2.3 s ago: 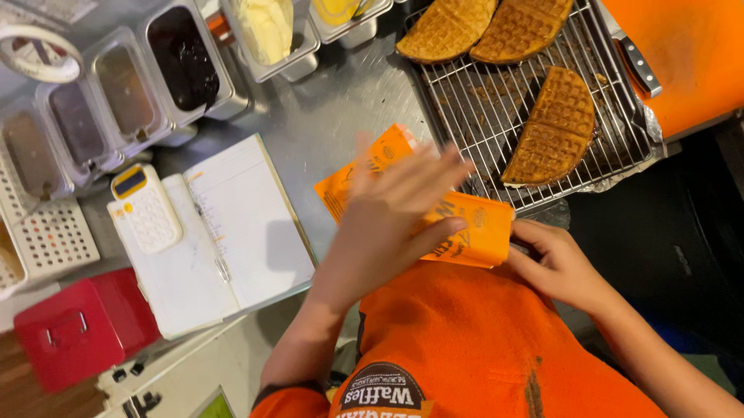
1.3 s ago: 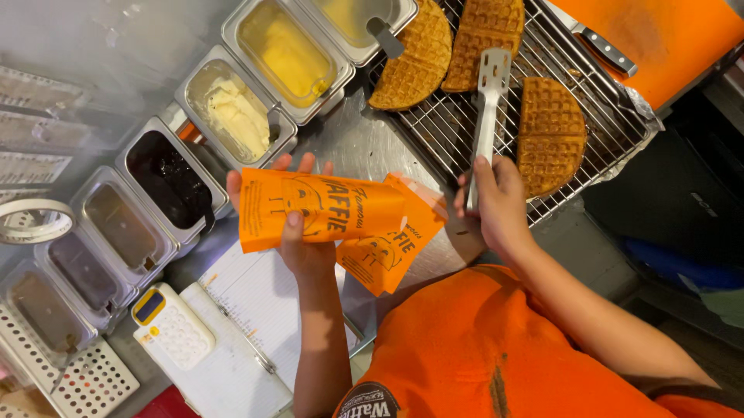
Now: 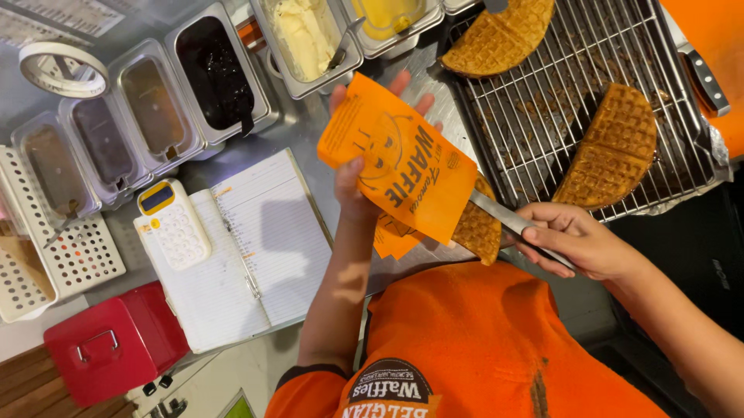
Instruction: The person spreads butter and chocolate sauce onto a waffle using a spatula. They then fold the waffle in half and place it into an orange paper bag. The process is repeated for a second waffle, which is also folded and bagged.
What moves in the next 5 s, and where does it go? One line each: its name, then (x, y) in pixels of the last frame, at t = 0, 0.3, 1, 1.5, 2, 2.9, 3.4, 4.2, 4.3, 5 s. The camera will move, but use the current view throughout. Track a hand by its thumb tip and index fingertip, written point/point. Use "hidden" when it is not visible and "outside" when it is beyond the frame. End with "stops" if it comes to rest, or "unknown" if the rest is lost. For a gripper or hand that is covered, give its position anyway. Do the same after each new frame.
metal tongs: (515, 224) (524, 218) (555, 148) (528, 109) (564, 170) (566, 125) (522, 123) (493, 90) (499, 106) (634, 29)
golden-brown waffle half: (474, 223) (489, 226) (432, 154) (422, 142) stops
light golden waffle half: (502, 37) (502, 37) (502, 37) (516, 37) (520, 99) (545, 56) (489, 51) (492, 23) stops
orange paper waffle bag: (399, 157) (421, 185) (373, 138) (369, 129) stops
orange paper waffle bag: (398, 236) (398, 236) (398, 236) (398, 236) (425, 203) (424, 209) (421, 214) (403, 230) (399, 232) (436, 213)
left hand: (353, 160)/(344, 90) (361, 159)/(371, 129) (346, 142)/(340, 125) (333, 155)/(302, 134) (379, 189)/(373, 171) (397, 205)/(384, 191) (393, 204)/(389, 191) (378, 213)/(378, 200) (377, 213)/(377, 203) (394, 200)/(395, 192)
right hand: (527, 232)/(513, 242) (540, 231)/(523, 230) (583, 170)/(567, 181) (528, 144)/(524, 149) (590, 213)/(608, 198) (580, 154)/(562, 164) (542, 126)/(519, 146) (496, 108)/(481, 128) (515, 123)/(500, 147) (684, 19)/(674, 47)

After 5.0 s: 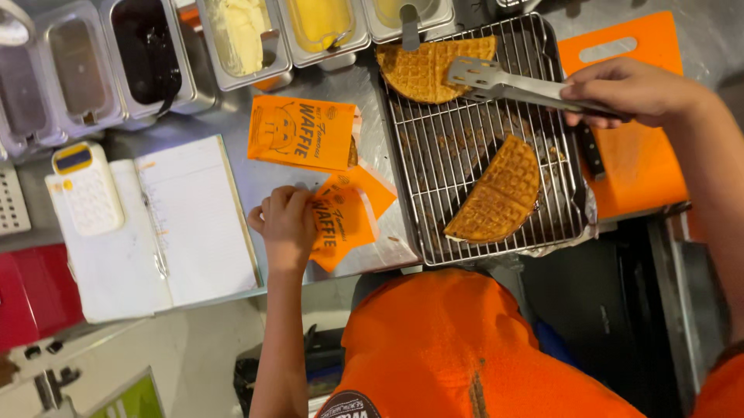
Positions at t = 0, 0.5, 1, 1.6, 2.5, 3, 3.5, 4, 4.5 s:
metal tongs: (535, 91) (455, 81) (470, 129) (438, 205) (447, 236) (386, 204) (552, 247) (543, 282) (463, 225)
light golden waffle half: (434, 70) (415, 76) (439, 113) (406, 198) (431, 199) (382, 157) (356, 135) (363, 126) (363, 126)
orange paper waffle bag: (335, 223) (334, 222) (314, 219) (297, 221) (360, 229) (320, 179) (302, 145) (309, 136) (309, 136)
left hand: (309, 205)/(310, 198) (317, 203)/(317, 192) (370, 217)/(335, 218) (334, 218)/(334, 218) (270, 225)/(244, 210) (280, 170)/(283, 147) (262, 139)/(240, 124) (244, 150)/(227, 134) (244, 181)/(222, 166)
right hand: (571, 91)/(565, 113) (482, 80)/(481, 94) (510, 140)/(508, 144) (479, 206)/(475, 206) (457, 243)/(455, 243) (387, 208)/(389, 215) (580, 289)/(567, 286) (573, 326)/(563, 340) (499, 257)/(487, 268)

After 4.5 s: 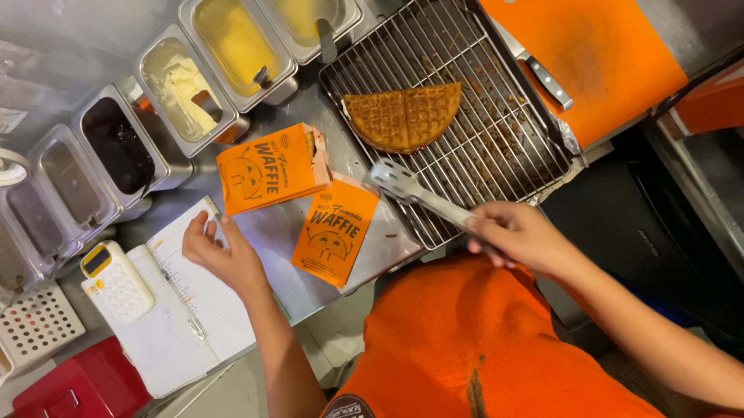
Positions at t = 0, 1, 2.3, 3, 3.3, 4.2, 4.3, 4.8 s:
metal tongs: (432, 203) (435, 137) (540, 81) (560, 33) (486, 169) (449, 147) (444, 144) (427, 152)
dark brown waffle half: (403, 116) (386, 84) (423, 109) (413, 89) (413, 89) (390, 107) (386, 105) (363, 124)
orange paper waffle bag: (335, 231) (328, 222) (336, 221) (336, 225) (338, 233) (276, 176) (277, 175) (272, 158)
left hand: (226, 222)/(203, 214) (367, 226)/(335, 214) (355, 232)/(345, 218) (354, 240)/(344, 223) (350, 252)/(340, 238) (283, 198)/(264, 191) (288, 181)/(265, 183) (321, 170)/(283, 166)
right hand: (474, 223)/(468, 237) (466, 157)/(477, 150) (566, 63)/(563, 94) (606, 49)/(609, 75) (511, 202)/(508, 216) (477, 169)/(490, 150) (471, 164)/(481, 148) (463, 169)/(466, 151)

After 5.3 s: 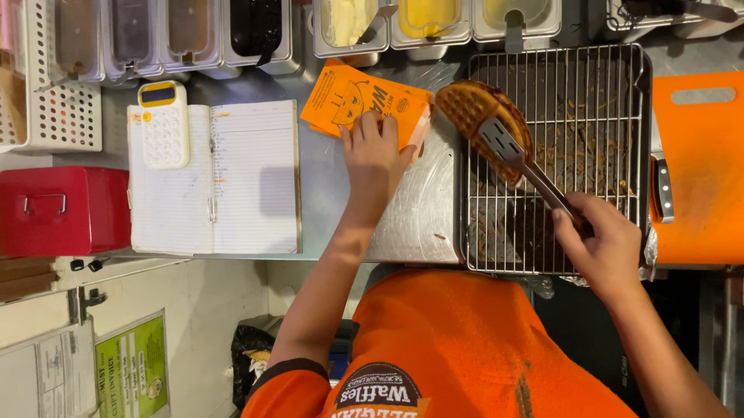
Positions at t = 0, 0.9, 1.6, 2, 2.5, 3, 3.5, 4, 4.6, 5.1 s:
metal tongs: (535, 174) (529, 192) (475, 181) (471, 184) (469, 189) (483, 205) (497, 224) (513, 128) (522, 115) hidden
dark brown waffle half: (486, 125) (479, 136) (433, 146) (427, 149) (423, 150) (446, 179) (462, 226) hidden hidden hidden
orange paper waffle bag: (366, 106) (366, 99) (367, 102) (373, 117) (373, 118) (388, 145) (405, 182) (353, 110) (345, 85) (345, 85)
left hand: (414, 149)/(392, 125) (412, 130)/(389, 112) (407, 118)/(393, 106) (384, 85)/(387, 81) (399, 98)/(396, 92) (411, 106)/(406, 93) (351, 163)/(346, 129) (332, 106)/(311, 80) (255, 131)/(239, 121) (28, 144)/(39, 147)
right hand: (557, 211)/(567, 198) (552, 229)/(559, 216) (505, 212)/(495, 212) (497, 210)/(489, 213) (498, 224)/(492, 214) (518, 240)/(513, 225) (524, 243)/(510, 235) (536, 165)/(547, 150) (547, 155)/(548, 144) (302, 166)/(286, 152)

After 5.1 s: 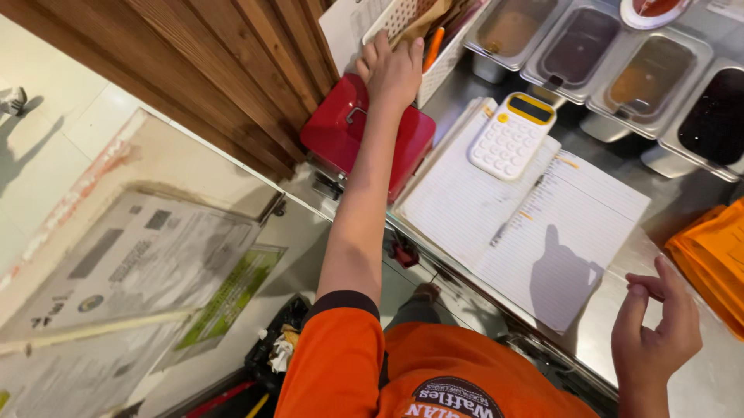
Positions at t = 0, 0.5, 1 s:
left hand: (422, 38)/(411, 42) (393, 51)/(363, 15) (385, 18)/outside
right hand: (645, 290)/(657, 271) (594, 259)/(607, 244) (582, 254)/(594, 231)

